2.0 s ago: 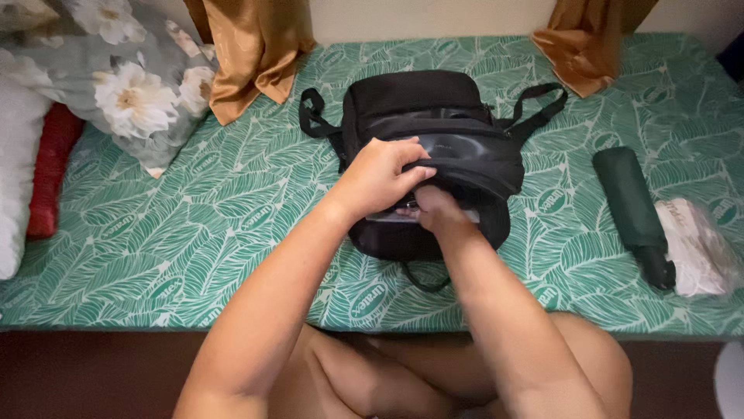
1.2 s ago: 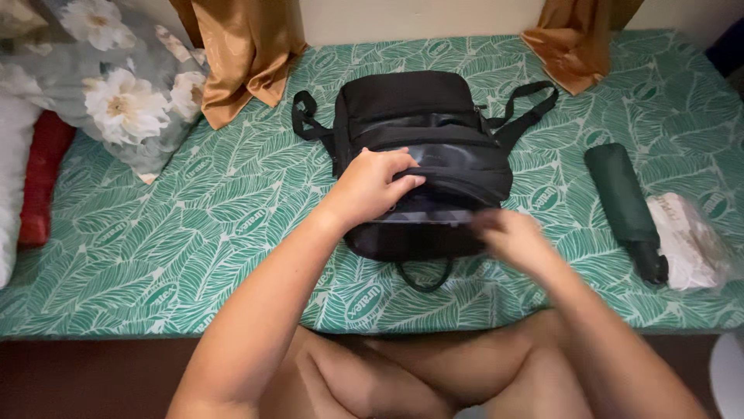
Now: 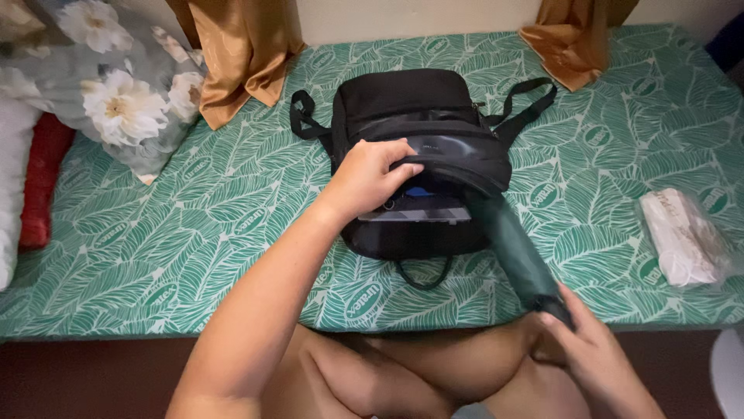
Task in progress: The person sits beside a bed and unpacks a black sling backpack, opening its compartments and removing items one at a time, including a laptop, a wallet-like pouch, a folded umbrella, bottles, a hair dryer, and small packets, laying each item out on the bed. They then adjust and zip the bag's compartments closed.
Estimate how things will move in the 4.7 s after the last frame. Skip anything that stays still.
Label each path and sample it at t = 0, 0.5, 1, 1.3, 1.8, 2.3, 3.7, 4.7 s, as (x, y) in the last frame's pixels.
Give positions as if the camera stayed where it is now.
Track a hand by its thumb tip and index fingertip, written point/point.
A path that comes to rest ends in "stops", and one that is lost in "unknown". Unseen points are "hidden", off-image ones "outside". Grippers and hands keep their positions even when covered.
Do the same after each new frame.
dark green folded umbrella: (516, 256) (484, 206) hidden hidden hidden hidden hidden hidden
white plastic-wrapped packet: (685, 237) (685, 237) (685, 237) (685, 237) (672, 241) (509, 268) (420, 190) (420, 190)
left hand: (420, 168)/(415, 159) (413, 171)/(413, 159) (412, 174)/(412, 164) (413, 174)/(411, 162) (412, 175)/(411, 162) (412, 175)/(409, 163) (413, 180)/(410, 168) (413, 184)/(411, 172)
right hand: (547, 317)/(550, 288) (478, 214)/(490, 194) (461, 177)/(460, 163) (571, 210)/(583, 189) (666, 251)/(695, 255) (525, 277)/(516, 265) (497, 224)/(507, 201) (435, 245)/(443, 239)

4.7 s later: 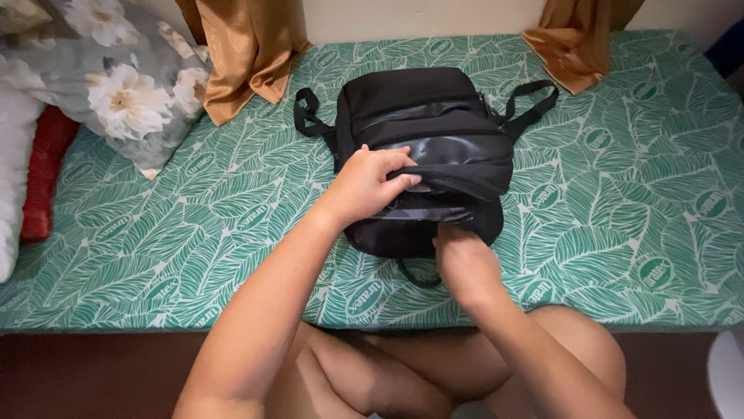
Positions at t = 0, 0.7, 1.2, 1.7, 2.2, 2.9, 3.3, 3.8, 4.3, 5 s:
black backpack: (423, 161) (420, 159) (417, 159) (421, 179) (423, 196) stops
left hand: (414, 181)/(412, 170) (408, 232)/(414, 217) (358, 204)/(340, 191) (353, 229)/(338, 204) (336, 235)/(317, 218) (324, 200)/(323, 193) (315, 216)/(315, 214) (317, 298)/(320, 292) (399, 327)/(395, 327) (439, 339)/(440, 322)
right hand: (435, 242)/(444, 236) (513, 176)/(506, 179) (483, 212)/(487, 195) (482, 246)/(484, 214) (513, 244)/(534, 205) (500, 189)/(500, 172) (497, 192)/(496, 177) (498, 191)/(496, 177) (496, 193)/(494, 179) (476, 300)/(481, 308)

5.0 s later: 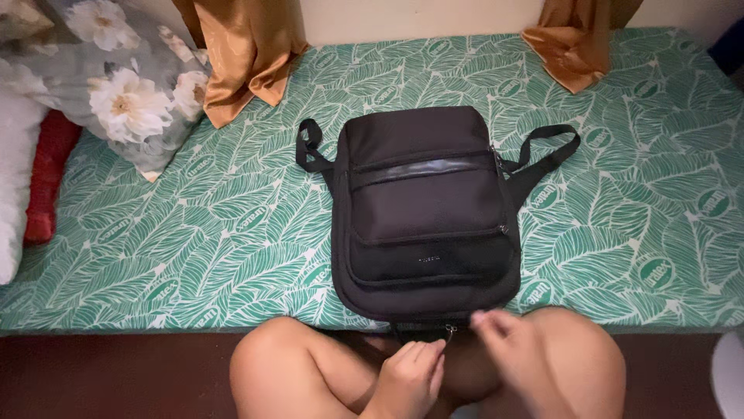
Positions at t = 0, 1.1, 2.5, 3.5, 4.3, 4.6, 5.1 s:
left hand: (441, 359)/(441, 343) (406, 312)/(423, 322) (405, 309)/(423, 327) (413, 322)/(414, 337) (386, 333)/(374, 340) (408, 331)/(391, 340) (411, 330)/(404, 337)
right hand: (478, 317)/(482, 324) (522, 293)/(529, 295) (519, 321)/(521, 312) (415, 354)/(428, 341) (495, 280)/(503, 254) stops

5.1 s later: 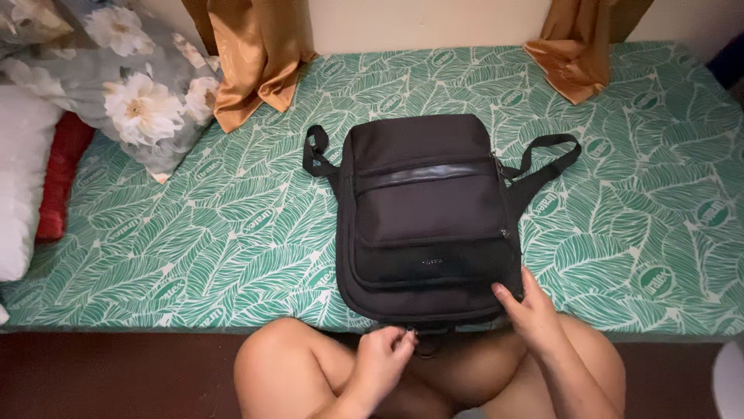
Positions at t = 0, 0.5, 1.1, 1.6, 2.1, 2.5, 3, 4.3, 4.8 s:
black backpack: (427, 219) (428, 220) (429, 219) (430, 216) (426, 190) stops
dark green folded umbrella: hidden hidden hidden hidden hidden hidden hidden (604, 285) (640, 234)
left hand: (414, 333)/(408, 340) (325, 291)/(320, 293) (332, 208)/(324, 209) (351, 239)/(341, 224) (356, 211)/(341, 198) (420, 290)/(436, 247) (430, 213)/(428, 191) (439, 188)/(430, 172) (439, 192)/(429, 174)
right hand: (494, 286)/(505, 257) (494, 286)/(504, 257) (496, 287)/(504, 254) (494, 282)/(503, 251) (486, 250)/(490, 232) (505, 236)/(505, 227) (518, 237)/(501, 231) (625, 346)/(651, 308) (641, 282)/(677, 252)

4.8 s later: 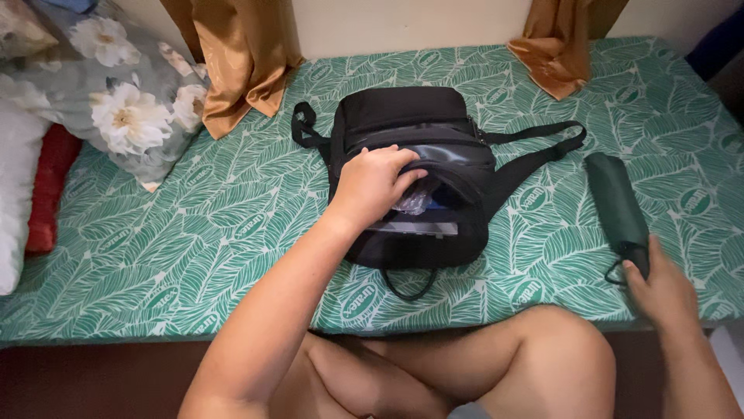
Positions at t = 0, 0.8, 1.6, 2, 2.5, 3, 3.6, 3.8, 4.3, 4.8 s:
white plastic-wrapped packet: (415, 199) (407, 204) (676, 221) (670, 231) stops
black zippered pouch: hidden hidden hidden hidden hidden hidden (393, 236) (399, 256) (502, 322) (561, 219)
right hand: (625, 265)/(658, 234) (408, 189)/(409, 207) (697, 251)/(712, 228) (663, 249)/(701, 232) (515, 237)/(516, 227) (379, 195)/(391, 178) (414, 229)/(421, 233) (438, 265)/(438, 260) (558, 338)/(546, 318) (593, 236)/(594, 221)

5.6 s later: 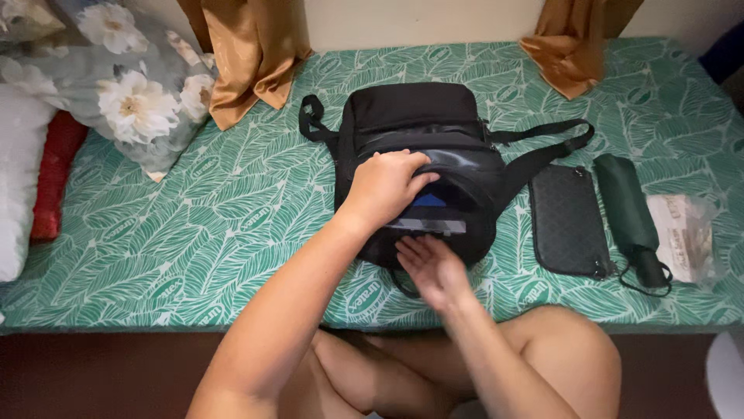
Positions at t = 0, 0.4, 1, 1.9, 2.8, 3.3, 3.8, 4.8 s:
silver Acer laptop: (423, 226) (425, 224) (430, 219) (420, 264) (436, 348) (437, 305) (422, 215) (228, 223)
left hand: (435, 179)/(425, 166) (433, 180)/(424, 167) (438, 171)/(424, 165) (440, 179)/(427, 171) (431, 229)/(423, 221) (346, 196)/(375, 202) (379, 247)/(381, 234) (181, 252)/(183, 243)
right hand: (429, 238)/(417, 237) (434, 227)/(428, 227) (449, 217)/(448, 212) (467, 267)/(451, 266) (497, 400)/(494, 375) (508, 366)/(501, 339) (472, 259)/(462, 246) (496, 243)/(474, 233)

